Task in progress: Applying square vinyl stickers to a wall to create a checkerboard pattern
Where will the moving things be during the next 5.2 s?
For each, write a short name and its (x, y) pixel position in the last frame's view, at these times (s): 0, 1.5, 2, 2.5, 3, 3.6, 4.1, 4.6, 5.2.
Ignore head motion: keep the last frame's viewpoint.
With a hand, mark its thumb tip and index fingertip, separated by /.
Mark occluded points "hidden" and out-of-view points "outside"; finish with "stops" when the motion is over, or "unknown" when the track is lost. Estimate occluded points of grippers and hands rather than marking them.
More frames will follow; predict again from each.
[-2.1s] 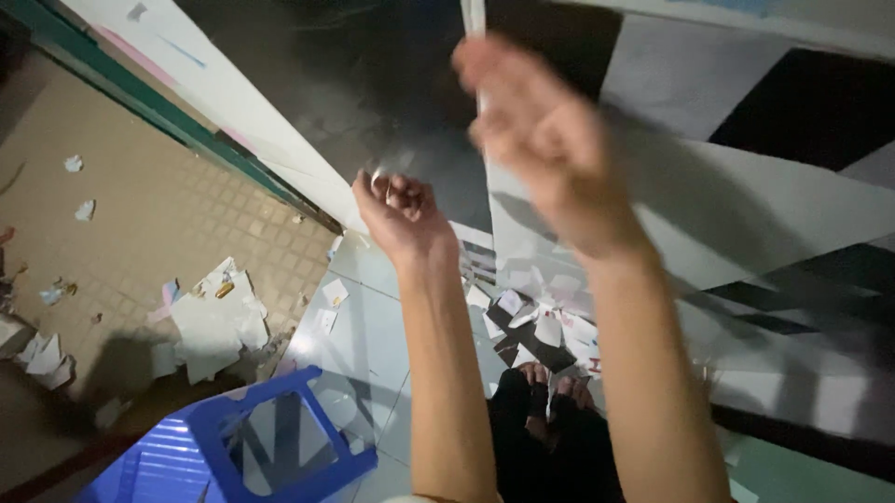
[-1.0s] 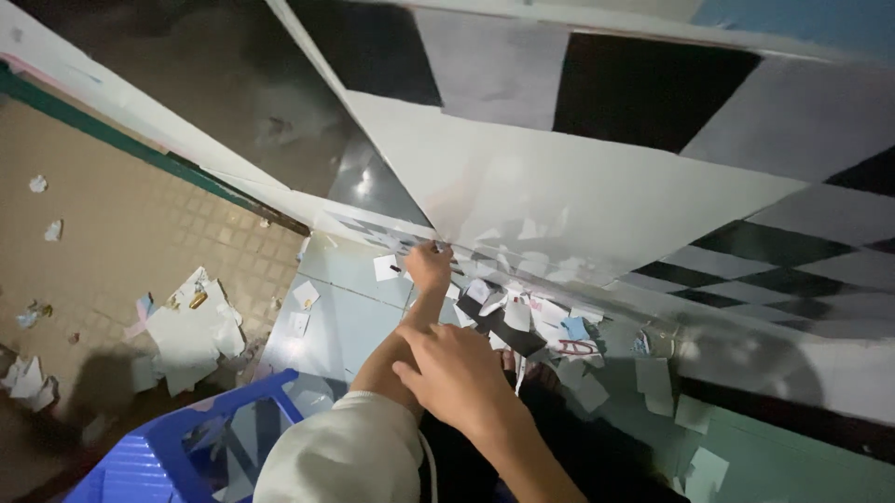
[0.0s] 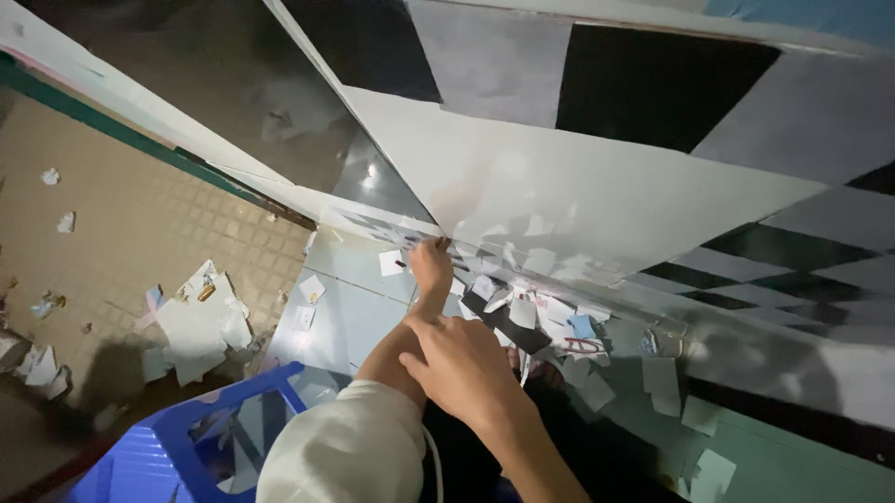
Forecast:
black square vinyl sticker: hidden hidden hidden (441, 241) (428, 239) (433, 247) (430, 248) (419, 267) (488, 247)
left hand: (438, 246)/(441, 258) (449, 243)/(453, 254) (444, 243)/(450, 247) (444, 251)/(452, 246) (434, 249)/(433, 251) (432, 261)/(443, 265) (434, 266)/(442, 270) (428, 278)/(434, 287) (485, 285)/(486, 279)
right hand: (406, 356)/(410, 322) (405, 354)/(417, 326) (409, 353)/(415, 318) (409, 352)/(418, 323) (411, 350)/(419, 314) (415, 346)/(422, 312) (414, 344)/(421, 311) (416, 341)/(422, 307) (512, 316)/(494, 244)

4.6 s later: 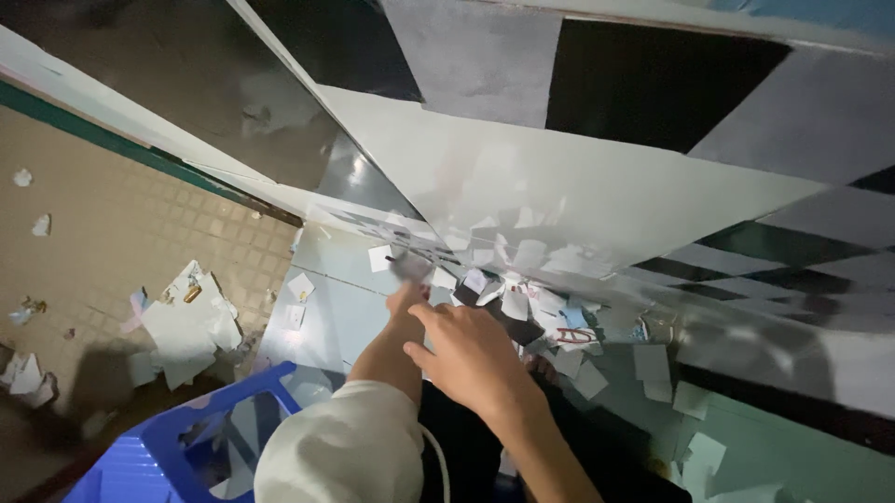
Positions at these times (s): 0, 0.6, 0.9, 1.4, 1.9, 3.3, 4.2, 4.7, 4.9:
black square vinyl sticker: (411, 265) (493, 259) (575, 295) (689, 360) (790, 311) (799, 288) (807, 254) (817, 254) (818, 250)
left hand: (421, 276)/(427, 285) (479, 288)/(480, 281) (531, 284)/(525, 288) (665, 319)/(611, 243) (734, 261)/(724, 253) (734, 240)/(707, 250) (731, 199)/(707, 213) (732, 192)/(706, 213) (740, 192)/(709, 209)
right hand: (410, 347)/(415, 312) (508, 321)/(487, 248) (561, 288)/(547, 255) (660, 309)/(725, 225) (741, 259)/(785, 237) (784, 247)/(789, 241) (811, 219)/(812, 224) (815, 213)/(809, 226) (812, 204)/(803, 217)

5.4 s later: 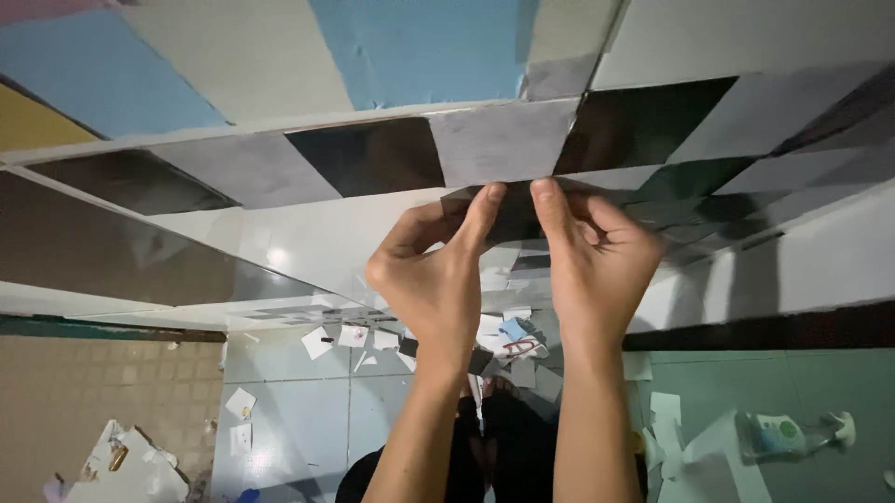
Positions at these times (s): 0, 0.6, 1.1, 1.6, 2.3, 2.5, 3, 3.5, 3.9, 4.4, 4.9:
black square vinyl sticker: (509, 214) (506, 211) (494, 204) (495, 196) (491, 199) (493, 190) stops
left hand: (505, 181)/(477, 197) (497, 184)/(459, 200) (475, 196)/(450, 214) (473, 214)/(452, 224) (450, 222)/(430, 241) (454, 226)/(436, 248) (431, 234)/(427, 254) (326, 319)/(344, 321) (316, 300)/(308, 306) (315, 304)/(317, 319) (315, 308)/(317, 321)
right hand: (538, 184)/(538, 201) (529, 186)/(535, 204) (526, 192)/(534, 210) (515, 212)/(527, 222) (527, 210)/(536, 228) (538, 211)/(542, 218) (666, 240)/(644, 225) (447, 264)/(444, 267) (439, 276)/(437, 272) (457, 271)/(454, 271) (454, 271)/(454, 266)

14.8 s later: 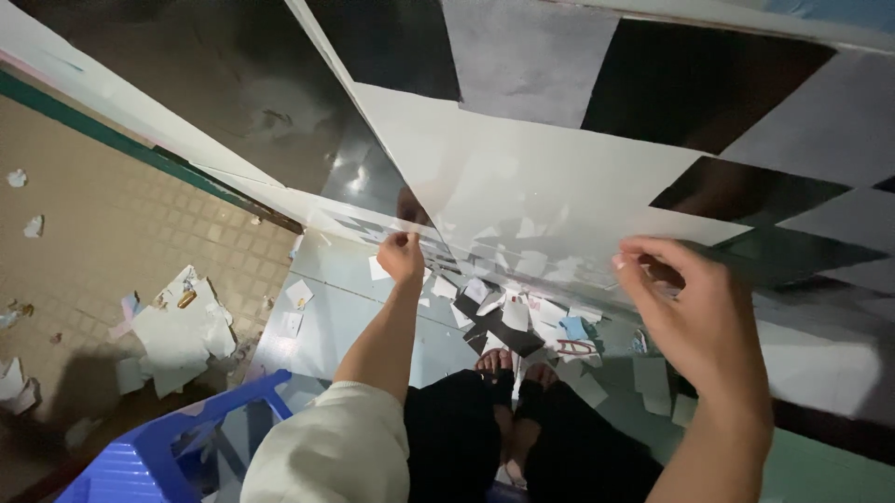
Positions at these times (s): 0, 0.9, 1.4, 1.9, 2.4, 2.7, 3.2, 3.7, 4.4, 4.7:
light grey square vinyl sticker: hidden hidden hidden hidden hidden hidden hidden hidden (411, 297) (465, 283)
left hand: (411, 236)/(415, 244) (406, 237)/(413, 235) (408, 236)/(411, 239) (406, 241)/(405, 243) (406, 244)/(401, 241) (406, 233)/(405, 240) (406, 237)/(408, 238) (400, 249)/(402, 252) (390, 289)/(391, 294) (452, 277)/(450, 279)
right hand: (620, 263)/(616, 256) (630, 264)/(626, 260) (627, 265)/(621, 259) (632, 265)/(628, 257) (631, 265)/(623, 258) (629, 264)/(626, 255) (631, 267)/(623, 263) (632, 264)/(625, 259) (615, 267)/(611, 258) (550, 335)/(550, 283)

